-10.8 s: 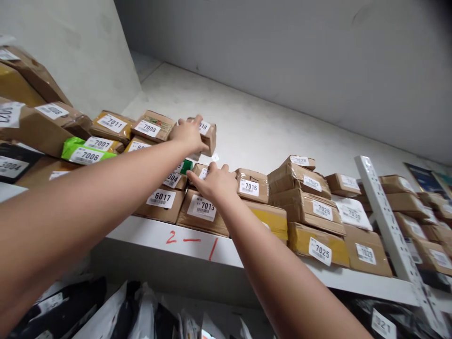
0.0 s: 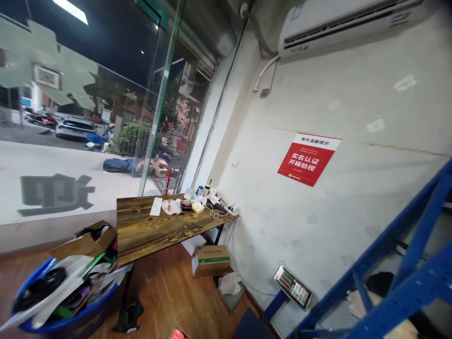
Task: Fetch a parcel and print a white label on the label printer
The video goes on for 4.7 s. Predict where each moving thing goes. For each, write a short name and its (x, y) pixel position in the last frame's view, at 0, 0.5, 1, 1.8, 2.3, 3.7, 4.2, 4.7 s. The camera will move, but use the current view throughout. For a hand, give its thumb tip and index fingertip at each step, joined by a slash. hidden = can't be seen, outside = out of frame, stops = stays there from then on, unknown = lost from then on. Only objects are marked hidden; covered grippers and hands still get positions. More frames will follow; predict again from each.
smartphone with red and white screen: hidden hidden (215, 219) (219, 211) stops

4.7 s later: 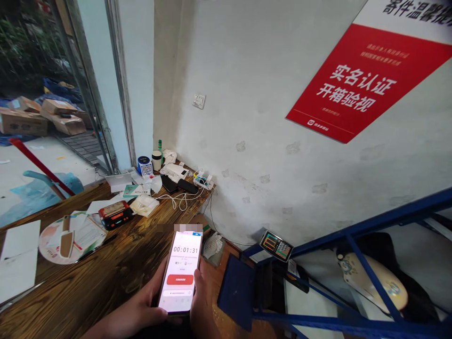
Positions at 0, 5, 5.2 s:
smartphone with red and white screen: (182, 271) (149, 300) (148, 299)
black smartphone with pink-tinted screen: (188, 186) (163, 233) (165, 235)
left hand: (166, 317)/(173, 249) (139, 276)/(121, 312) (139, 273)/(122, 307)

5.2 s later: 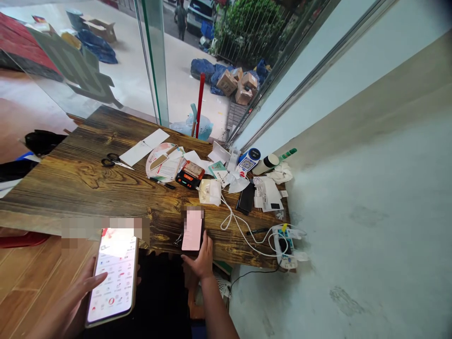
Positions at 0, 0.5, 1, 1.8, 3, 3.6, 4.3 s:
smartphone with red and white screen: (114, 275) (118, 274) (118, 271) (156, 226) stops
black marker pen: (257, 231) (257, 231) (257, 231) (257, 231) (257, 231) (257, 227) (250, 217)
left hand: (112, 267)/(109, 248) (115, 271)/(116, 247) (116, 263)/(120, 246) (140, 214)/(136, 212) (144, 211)/(134, 214) stops
right hand: (183, 254)/(204, 231) (181, 252)/(202, 232) (181, 255)/(199, 236) (202, 225)/(202, 213) (216, 233)/(214, 229) (252, 225)/(254, 227) (200, 250)/(204, 237)

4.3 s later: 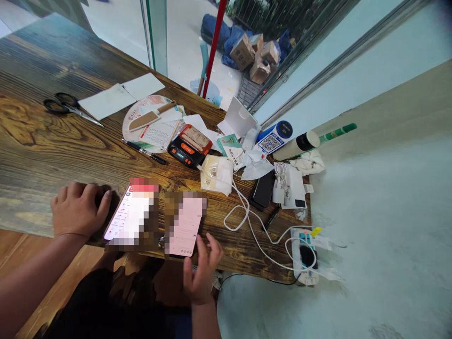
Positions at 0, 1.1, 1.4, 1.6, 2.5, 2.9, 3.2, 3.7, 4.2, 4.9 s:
right hand: (195, 257)/(202, 238) (172, 268)/(172, 250) (170, 271)/(170, 252) (178, 268)/(179, 250) (180, 267)/(177, 251) (180, 266)/(177, 252) (180, 266)/(177, 251) (181, 267)/(180, 250) (184, 264)/(186, 245) (178, 259)/(189, 245)

